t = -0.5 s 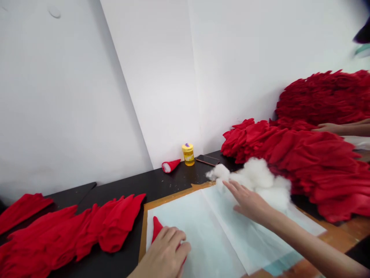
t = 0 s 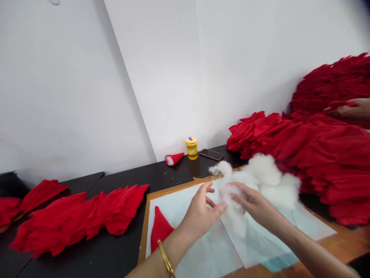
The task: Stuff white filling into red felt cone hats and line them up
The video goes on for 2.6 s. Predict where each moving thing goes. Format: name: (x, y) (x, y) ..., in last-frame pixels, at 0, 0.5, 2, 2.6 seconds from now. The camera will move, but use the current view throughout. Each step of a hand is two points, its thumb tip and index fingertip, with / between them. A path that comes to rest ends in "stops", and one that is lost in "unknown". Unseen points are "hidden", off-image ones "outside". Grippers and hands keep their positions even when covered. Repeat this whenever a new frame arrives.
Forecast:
red felt cone hat: (161, 230) (161, 230) (161, 230) (148, 251)
small tuft of white filling: (231, 201) (214, 200) (160, 199) (197, 229)
left hand: (223, 206)/(213, 185) (196, 201)/(197, 202) (167, 201)/(164, 208) (175, 264)/(176, 225)
right hand: (228, 192)/(223, 188) (226, 186)/(225, 186) (227, 203)/(219, 197) (202, 230)/(193, 232)

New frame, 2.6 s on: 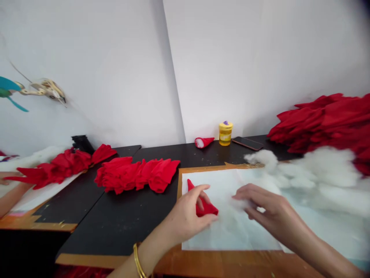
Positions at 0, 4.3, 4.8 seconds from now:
red felt cone hat: (202, 204) outside (229, 276)
left hand: (216, 223)/(215, 195) (205, 222)/(212, 226) (226, 239)/(224, 239)

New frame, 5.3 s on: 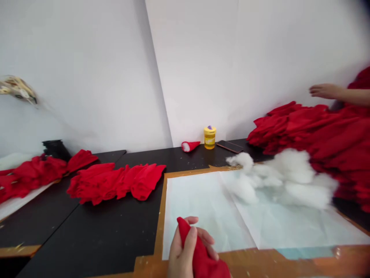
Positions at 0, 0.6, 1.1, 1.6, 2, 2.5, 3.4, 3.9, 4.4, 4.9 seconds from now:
red felt cone hat: (201, 256) (182, 200) stops
clump of white filling: hidden hidden (241, 183) (255, 195) (236, 191) (227, 201) (222, 197) (224, 201) (219, 207) (222, 200)
left hand: (195, 222)/(197, 219) (164, 187)/(158, 177) (243, 228)/(248, 216) (218, 222)/(226, 218) (212, 193)/(213, 183) (220, 199)/(218, 173) (200, 193)/(204, 195) (213, 198)/(218, 190) (211, 198)/(209, 200) (213, 202)/(214, 201)
right hand: (176, 268)/(171, 252) (246, 204)/(236, 193) (228, 156)/(230, 154) (263, 205)/(237, 176) (258, 193)/(232, 178) (232, 197)/(219, 187) (243, 194)/(230, 193) (231, 194)/(219, 189) (231, 205)/(218, 200) (233, 198)/(230, 201)

